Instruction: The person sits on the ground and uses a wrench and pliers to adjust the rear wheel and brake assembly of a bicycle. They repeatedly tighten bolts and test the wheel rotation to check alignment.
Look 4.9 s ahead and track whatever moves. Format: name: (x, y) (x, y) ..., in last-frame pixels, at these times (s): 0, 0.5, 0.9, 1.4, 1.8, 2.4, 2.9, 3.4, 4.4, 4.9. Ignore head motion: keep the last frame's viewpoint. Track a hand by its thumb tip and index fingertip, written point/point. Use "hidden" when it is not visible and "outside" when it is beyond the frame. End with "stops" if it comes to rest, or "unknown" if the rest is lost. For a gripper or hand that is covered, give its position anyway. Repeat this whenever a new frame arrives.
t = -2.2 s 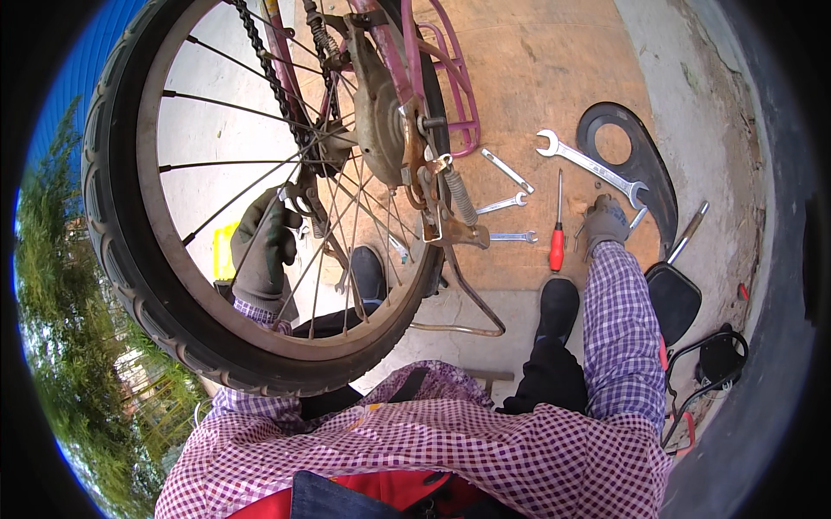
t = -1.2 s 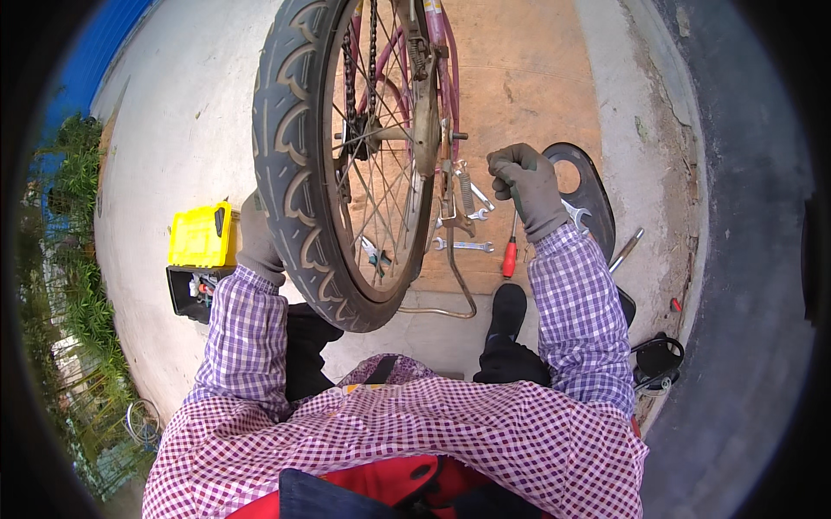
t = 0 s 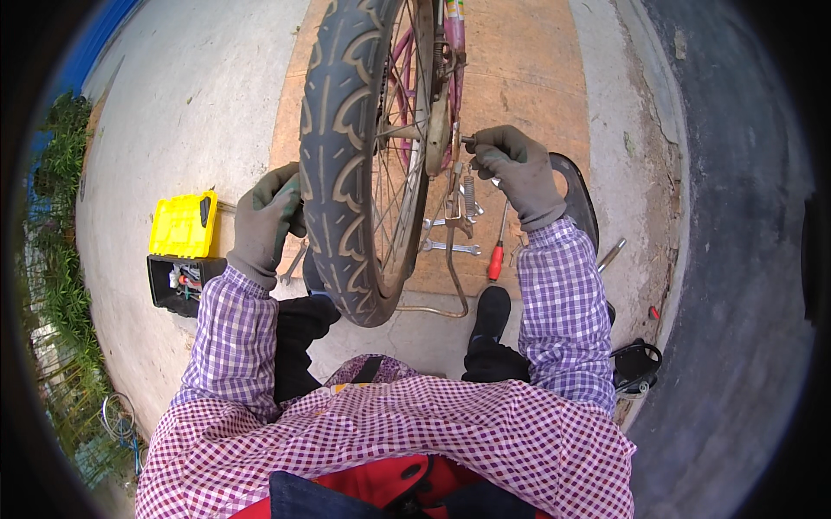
left hand: (300, 181)/(304, 170) (304, 184)/(303, 168) (296, 185)/(303, 167) (286, 184)/(294, 162) (295, 171)/(298, 191) (267, 178)/(275, 172) (245, 164)/(252, 158) (251, 171)/(253, 156) (260, 154)/(264, 155) (248, 170)/(243, 168)
right hand: (482, 151)/(477, 142) (473, 145)/(474, 138) (470, 145)/(469, 132) (480, 148)/(474, 131) (568, 205)/(567, 201) (537, 227)/(544, 223) (536, 229)/(539, 226) (534, 227)/(538, 226) (529, 229)/(533, 230) (552, 229)/(550, 223)

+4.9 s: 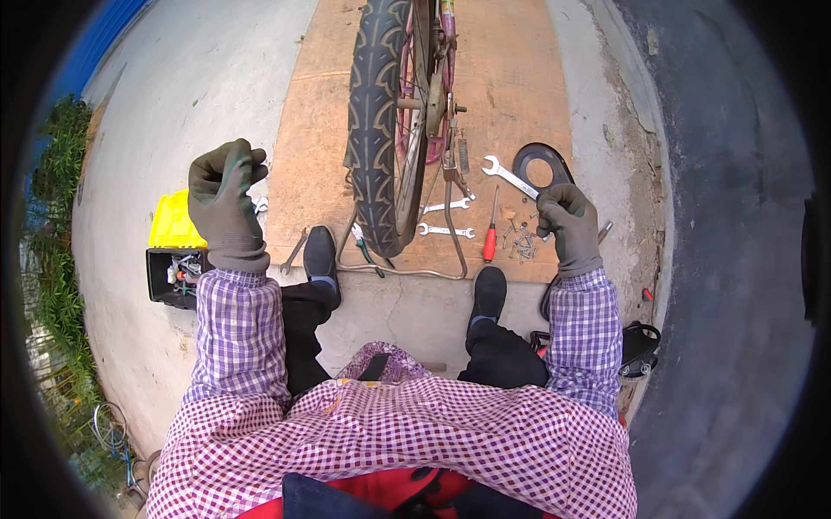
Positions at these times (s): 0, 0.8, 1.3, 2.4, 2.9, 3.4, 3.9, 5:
left hand: (242, 148)/(236, 148) (405, 224)/(412, 192) (398, 224)/(414, 193) (365, 84)/(365, 83) (382, 89)/(383, 89) (381, 94)/(390, 91) (392, 94)/(397, 86) (394, 101)/(396, 91)
right hand: (547, 204)/(545, 199) (428, 221)/(427, 192) (428, 226)/(431, 201) (521, 156)/(512, 135) (527, 125)/(510, 116) (536, 125)/(519, 112) (533, 131)/(522, 119) (543, 136)/(530, 126)

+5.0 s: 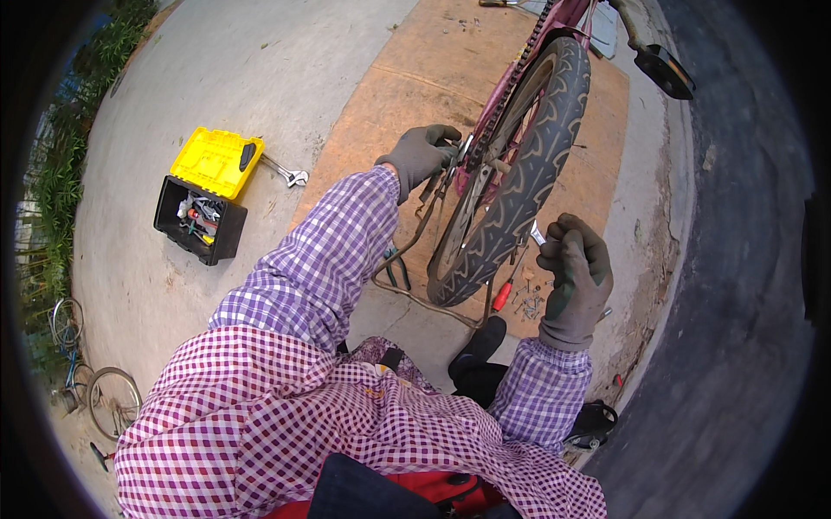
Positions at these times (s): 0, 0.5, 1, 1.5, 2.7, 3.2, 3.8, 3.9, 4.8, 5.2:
left hand: (455, 150)/(455, 139) (431, 128)/(421, 130) (389, 146)/(366, 163) (376, 133)/(344, 155) (337, 122)/(329, 153) (337, 122)/(328, 141) (341, 120)/(324, 146) (340, 120)/(324, 145) (334, 116)/(319, 139) (312, 108)/(326, 103)
right hand: (578, 237)/(568, 222) (632, 278)/(625, 261) (648, 324)/(647, 336) (664, 320)/(668, 314) (657, 317)/(659, 310) (656, 315)/(657, 307) (657, 314)/(658, 309) (657, 316)/(659, 310) (646, 306)/(650, 300) (649, 305)/(648, 299)

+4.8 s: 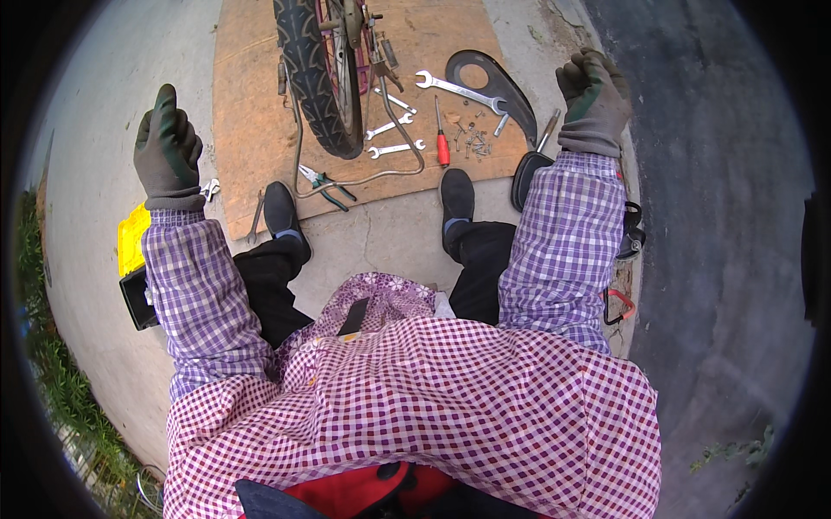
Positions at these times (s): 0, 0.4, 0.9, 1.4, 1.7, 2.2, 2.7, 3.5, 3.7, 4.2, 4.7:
left hand: (169, 88)/(170, 116) (160, 107)/(172, 96) (159, 108)/(171, 97) (156, 102)/(167, 89) (157, 113)/(168, 93) (146, 155)/(141, 145) (148, 136)/(148, 119) (184, 39)/(181, 65) (226, 10)/(222, 42) (259, 58)/(258, 56) (262, 63)/(263, 65)
right hand: (592, 59)/(591, 53) (594, 59)/(590, 57) (585, 56)/(582, 55) (587, 53)/(584, 51) (541, 49)/(542, 52) (466, 113)/(477, 110) (463, 122)/(472, 123) (468, 43)/(462, 48) (465, 9)/(457, 17) (420, 25)/(414, 31) (402, 34)/(399, 39)

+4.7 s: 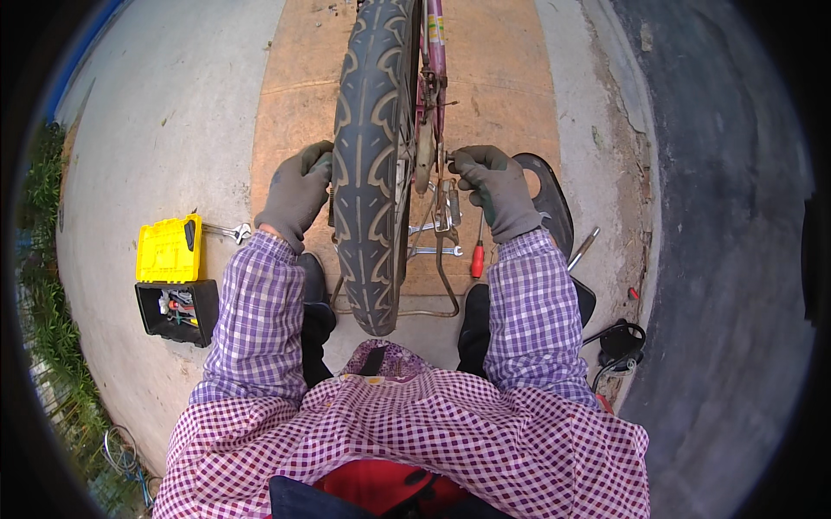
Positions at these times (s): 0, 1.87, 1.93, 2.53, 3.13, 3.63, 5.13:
left hand: (332, 162)/(332, 150) (330, 154)/(333, 148) (330, 154)/(332, 148) (330, 153)/(332, 144) (327, 149)/(329, 143) (328, 149)/(331, 141) (323, 143)/(324, 139)
right hand: (461, 161)/(458, 158) (463, 150)/(451, 148) (463, 149)/(451, 148) (478, 122)/(453, 141) (481, 120)/(452, 140) (482, 118)/(447, 138) (456, 168)/(447, 143)

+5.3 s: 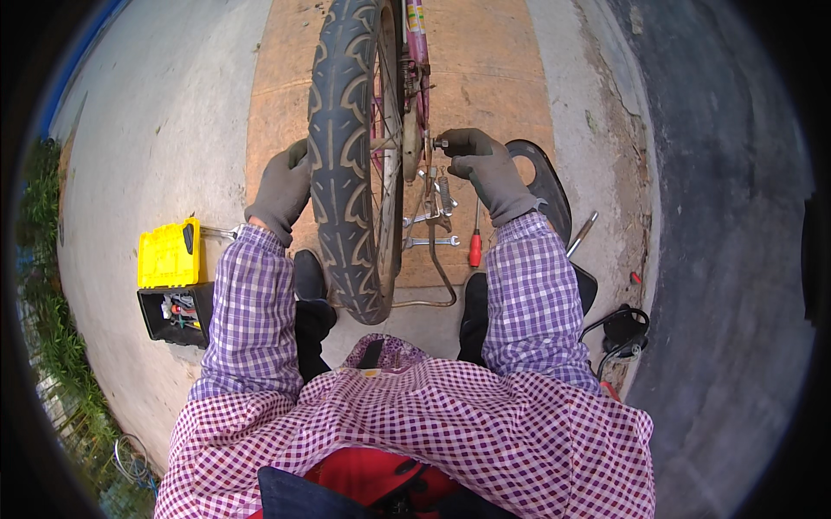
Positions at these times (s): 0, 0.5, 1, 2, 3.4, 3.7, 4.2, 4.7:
right hand: (455, 165)/(444, 139) (451, 144)/(442, 135) (454, 128)/(442, 138) (447, 131)/(444, 146) (454, 125)/(443, 141) (447, 131)/(444, 144) (448, 128)/(443, 142) (444, 135)/(441, 141)

